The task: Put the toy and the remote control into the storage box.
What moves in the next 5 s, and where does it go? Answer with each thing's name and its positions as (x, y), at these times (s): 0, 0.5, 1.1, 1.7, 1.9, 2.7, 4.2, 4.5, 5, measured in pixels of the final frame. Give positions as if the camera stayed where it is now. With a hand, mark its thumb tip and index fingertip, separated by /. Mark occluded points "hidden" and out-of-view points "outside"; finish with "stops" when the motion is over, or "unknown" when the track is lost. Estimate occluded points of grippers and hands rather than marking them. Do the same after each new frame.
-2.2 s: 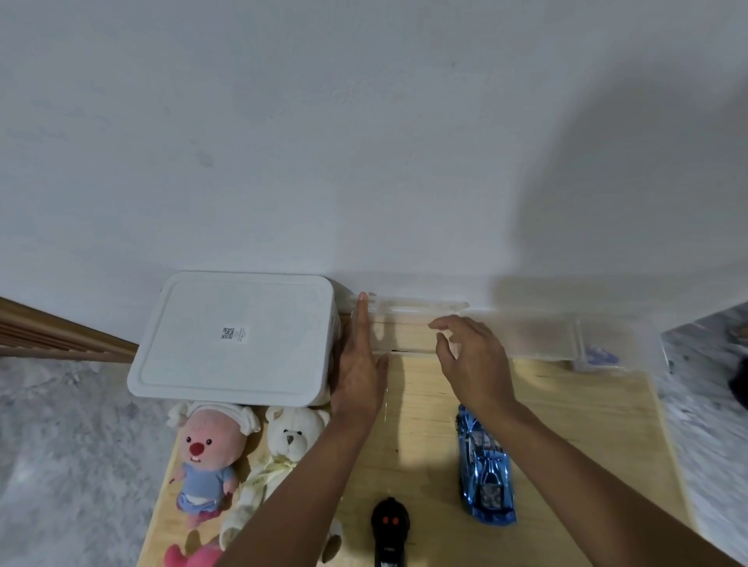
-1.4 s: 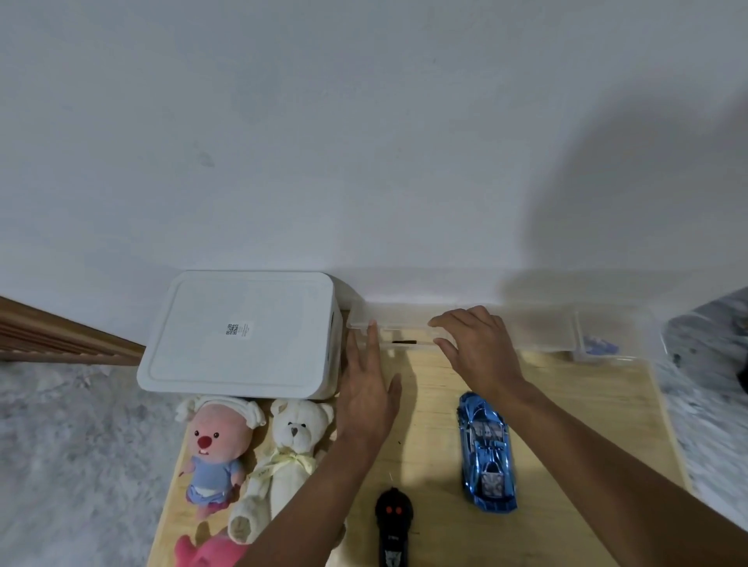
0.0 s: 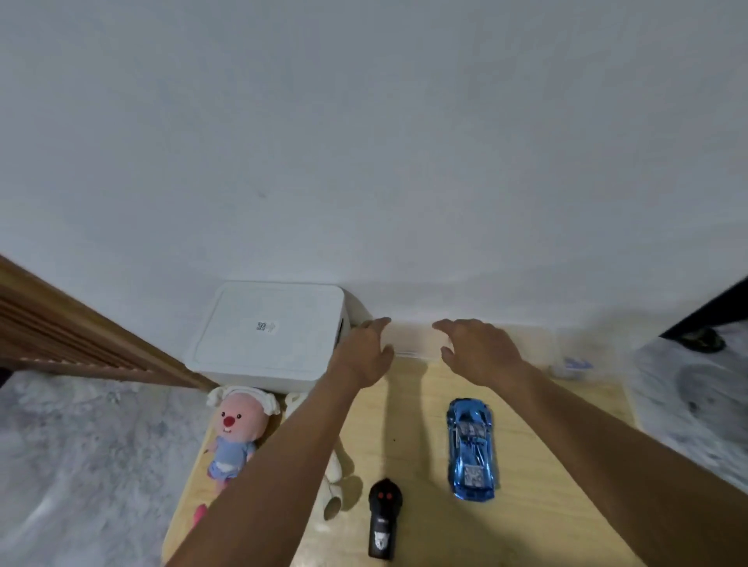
white storage box lid: (268, 327) (268, 327) (268, 327) (270, 327) (270, 326) (262, 324) (620, 543) (610, 551) (602, 540)
left hand: (390, 346)/(384, 318) (371, 306)/(362, 276) (248, 338)/(229, 293) (255, 353)/(247, 302) (256, 352)/(248, 301) (248, 350)/(239, 299) outside/(564, 500) outside/(559, 510) (491, 490)/(470, 437)
right hand: (444, 344)/(434, 319) (428, 299)/(419, 278) (289, 341)/(305, 300) (276, 353)/(306, 309) (274, 353)/(306, 309) (256, 351)/(291, 306) outside/(662, 528) outside/(651, 541) (547, 494)/(537, 439)

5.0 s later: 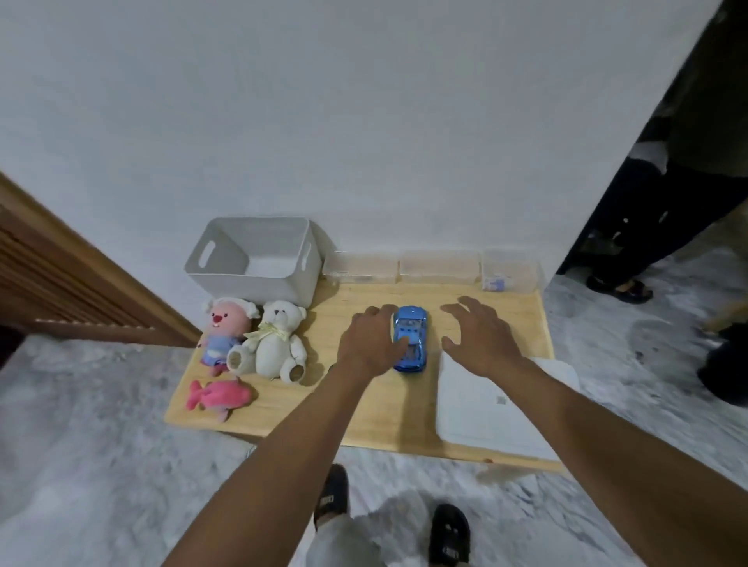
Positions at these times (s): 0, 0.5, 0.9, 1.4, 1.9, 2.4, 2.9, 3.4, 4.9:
pink plush doll in blue dress: (224, 332) (224, 332) (224, 332) (230, 332) (233, 332) (217, 324) (186, 275) (225, 236) (247, 273)
white teddy bear: (273, 341) (273, 341) (273, 341) (267, 340) (270, 340) (247, 326) (219, 262) (252, 231) (260, 257)
left hand: (404, 338)/(394, 308) (247, 313)/(240, 291) (219, 333)/(212, 302) (225, 342)/(224, 302) (225, 344)/(225, 309) (205, 335)/(206, 296) (169, 285)/(171, 244) (215, 239)/(206, 203) (238, 249)/(237, 219)
right hand: (445, 340)/(443, 308) (279, 318)/(285, 285) (246, 345)/(265, 305) (250, 353)/(265, 317) (249, 354)/(265, 334) (226, 343)/(241, 314) (195, 266)/(208, 241) (231, 237)/(240, 214) (257, 240)/(261, 238)

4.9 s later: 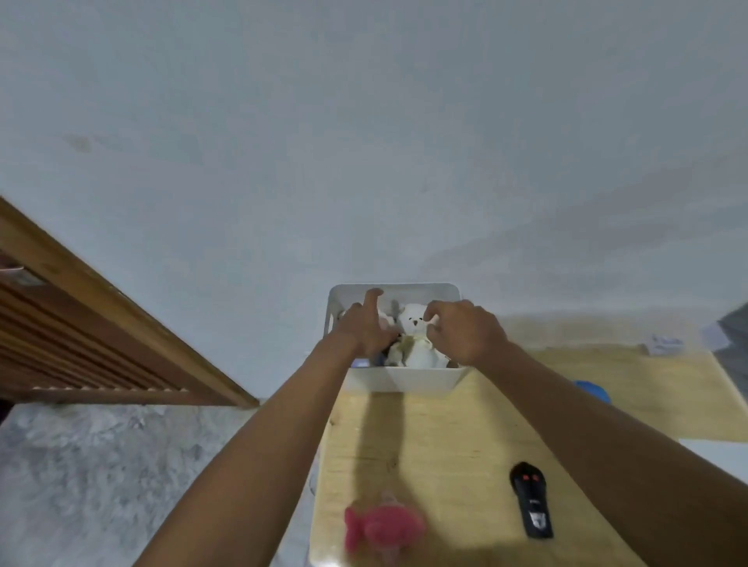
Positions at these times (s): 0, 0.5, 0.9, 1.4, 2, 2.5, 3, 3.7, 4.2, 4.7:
pink plush doll in blue dress: (372, 348) (368, 332) stops
pink plush fish: (385, 526) (385, 526) (385, 526) (403, 523) (403, 335) (386, 335) (376, 349) (374, 353) (339, 347) (339, 347)
black remote control: (531, 499) (531, 499) (531, 499) (526, 499) (480, 347) (430, 340) (422, 346) (420, 350) (433, 354) (433, 354)
left hand: (396, 333)/(378, 291) (445, 400)/(447, 379) (415, 532)/(416, 476) (426, 531)/(417, 521) (414, 358)/(409, 330) (392, 350)/(386, 325) (384, 363)/(377, 334) (384, 365)/(376, 336) (455, 331)/(458, 312) (711, 450)/(692, 405)
right hand: (431, 324)/(426, 318) (495, 406)/(494, 378) (523, 503)/(522, 461) (529, 504)/(528, 474) (481, 360)/(463, 326) (434, 351)/(413, 330) (425, 349)/(409, 340) (421, 355)/(405, 336) (527, 340)/(520, 319) outside

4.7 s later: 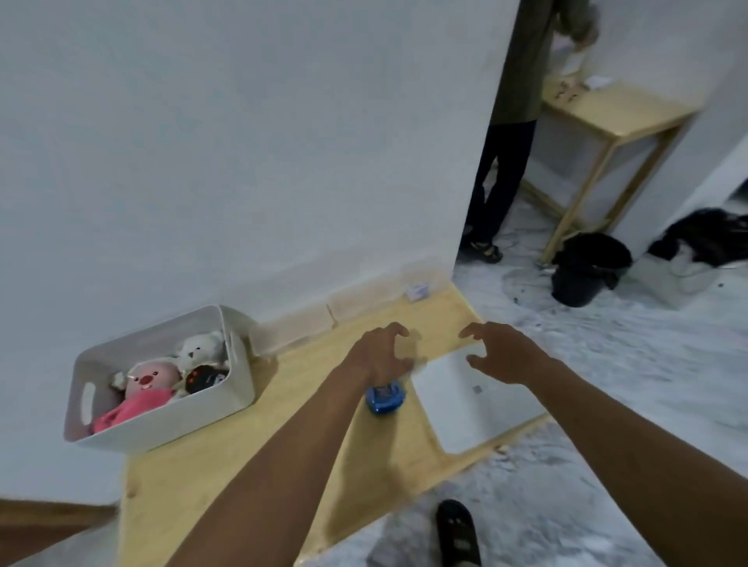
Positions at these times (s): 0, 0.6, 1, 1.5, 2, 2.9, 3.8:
white storage box lid: (479, 392) (482, 389) (481, 386) (421, 324) (221, 333) (154, 371) (158, 367)
left hand: (415, 361)/(406, 333) (478, 411)/(447, 371) (480, 407)/(453, 373) (411, 340)/(389, 316) (204, 348)/(175, 320) (131, 386)/(112, 359) (137, 375)/(100, 348)
right hand: (468, 356)/(463, 335) (507, 403)/(494, 359) (505, 400)/(496, 360) (443, 338)/(438, 296) (236, 351)/(241, 298) (156, 388)/(176, 342) (161, 381)/(178, 326)

